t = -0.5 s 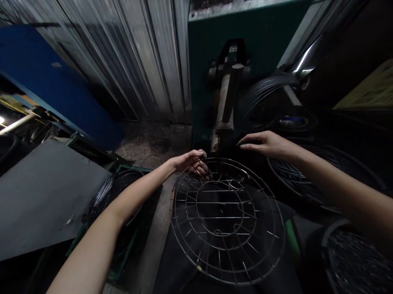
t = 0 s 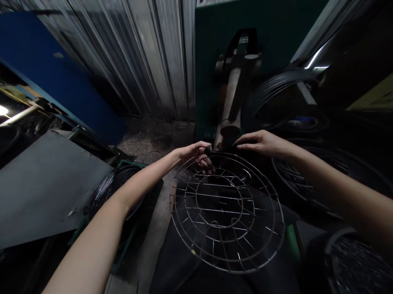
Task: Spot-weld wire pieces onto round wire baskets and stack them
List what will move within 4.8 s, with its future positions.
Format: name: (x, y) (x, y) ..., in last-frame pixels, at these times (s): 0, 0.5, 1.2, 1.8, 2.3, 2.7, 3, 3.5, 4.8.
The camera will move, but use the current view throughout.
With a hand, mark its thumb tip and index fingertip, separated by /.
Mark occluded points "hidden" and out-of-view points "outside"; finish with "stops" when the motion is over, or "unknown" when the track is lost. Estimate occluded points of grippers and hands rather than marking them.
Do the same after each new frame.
round wire basket frame: (227, 211) (231, 198) (221, 187) (230, 191) (230, 185) (231, 186) (229, 186) (223, 184) (269, 184)
round wire rack with crossbars: (220, 202) (219, 192) (213, 182) (219, 184) (219, 180) (221, 180) (220, 178) (219, 180) (260, 181)
left hand: (209, 145)/(212, 159) (209, 137)/(211, 148) (211, 125)/(215, 135) stops
right hand: (236, 148)/(232, 147) (237, 145)/(234, 145) (230, 140)/(231, 142) (226, 142)/(226, 140) (224, 142)/(229, 140) (226, 139)/(225, 138) (231, 138)/(226, 135) (290, 175)/(280, 168) unknown

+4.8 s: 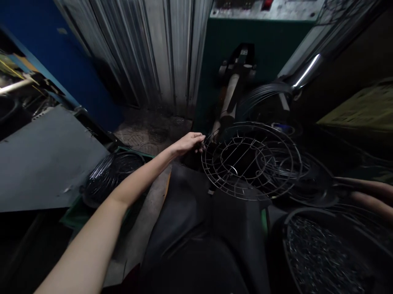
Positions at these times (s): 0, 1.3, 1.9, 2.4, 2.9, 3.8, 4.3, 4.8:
round wire basket frame: (251, 161) (283, 175) (206, 184) (215, 187) (210, 179) hidden hidden (214, 195)
round wire rack with crossbars: (244, 159) (283, 171) (207, 188) (214, 190) (210, 183) (206, 211) (159, 122) hidden
left hand: (207, 138)/(202, 144) outside (215, 188)/(213, 183) (214, 191)/(218, 184) (209, 184)/(216, 183) (195, 208)/(192, 212) (156, 100)/(158, 96) (194, 174)/(195, 166)

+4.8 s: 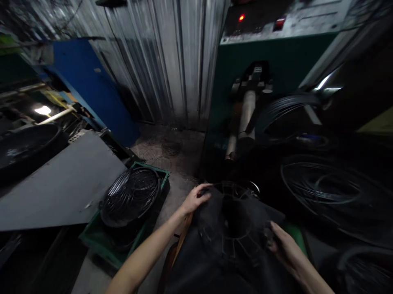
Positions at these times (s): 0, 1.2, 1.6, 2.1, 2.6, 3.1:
left hand: (209, 196)/(210, 186) (203, 185)/(215, 185) (199, 199)/(202, 192) (200, 199)/(203, 192) (198, 203)/(201, 196) (200, 203)/(201, 198)

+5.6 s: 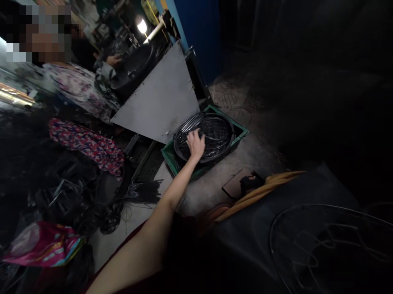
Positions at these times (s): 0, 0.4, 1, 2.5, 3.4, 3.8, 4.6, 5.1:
round wire basket frame: (338, 257) (338, 257) (338, 257) (354, 276) outside outside outside outside
large wire ring: (338, 253) (338, 253) (338, 253) (352, 274) outside outside outside outside
round wire rack with crossbars: hidden (192, 134) hidden outside outside outside outside outside
left hand: (206, 138)/(202, 133) (196, 141)/(193, 140) unknown

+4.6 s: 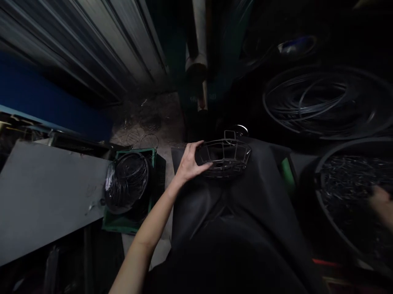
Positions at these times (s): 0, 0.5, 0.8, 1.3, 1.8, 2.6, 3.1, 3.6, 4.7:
round wire basket frame: (222, 158) (221, 157) (217, 149) (213, 141) (208, 125) (208, 116) (208, 114) (208, 114) (205, 114)
large wire ring: (222, 158) (221, 157) (217, 149) (213, 141) (208, 125) (208, 116) (208, 114) (208, 114) (205, 114)
round wire rack with crossbars: (223, 167) (221, 167) (217, 156) (211, 147) (207, 132) (207, 122) (206, 121) stops
small bent wire piece: hidden (263, 177) (235, 158) (212, 142) (206, 127) (204, 120) (203, 118) stops
left hand: (212, 164)/(204, 142) (204, 165)/(207, 144) (202, 157)/(207, 137) (199, 150)/(204, 132) (193, 139)/(196, 122) (193, 132)/(196, 115) (195, 128)/(196, 113) (194, 128)/(196, 113) (192, 130)/(196, 113)

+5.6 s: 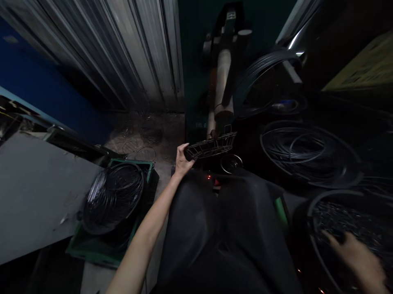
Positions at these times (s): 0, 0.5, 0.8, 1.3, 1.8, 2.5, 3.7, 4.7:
round wire basket frame: (210, 146) (220, 163) (220, 164) (214, 160) (217, 159) (221, 159) (218, 143) (219, 144)
large wire ring: (210, 145) (221, 161) (220, 163) (215, 158) (217, 158) (221, 157) (218, 142) (219, 142)
round wire rack with crossbars: (211, 152) (220, 170) (221, 172) (214, 167) (217, 166) (221, 165) (218, 149) (219, 149)
small bent wire piece: hidden hidden hidden hidden (269, 196) (224, 160) (217, 148) (216, 147)
left hand: (194, 159)/(187, 145) (200, 174)/(202, 156) stops
right hand: (320, 222)/(340, 234) (332, 240)/(346, 249) (345, 241)/(345, 246) (376, 243)/(378, 249) (270, 195)/(271, 194) (224, 161)/(224, 164) (218, 152)/(217, 151) (217, 152)/(217, 151)

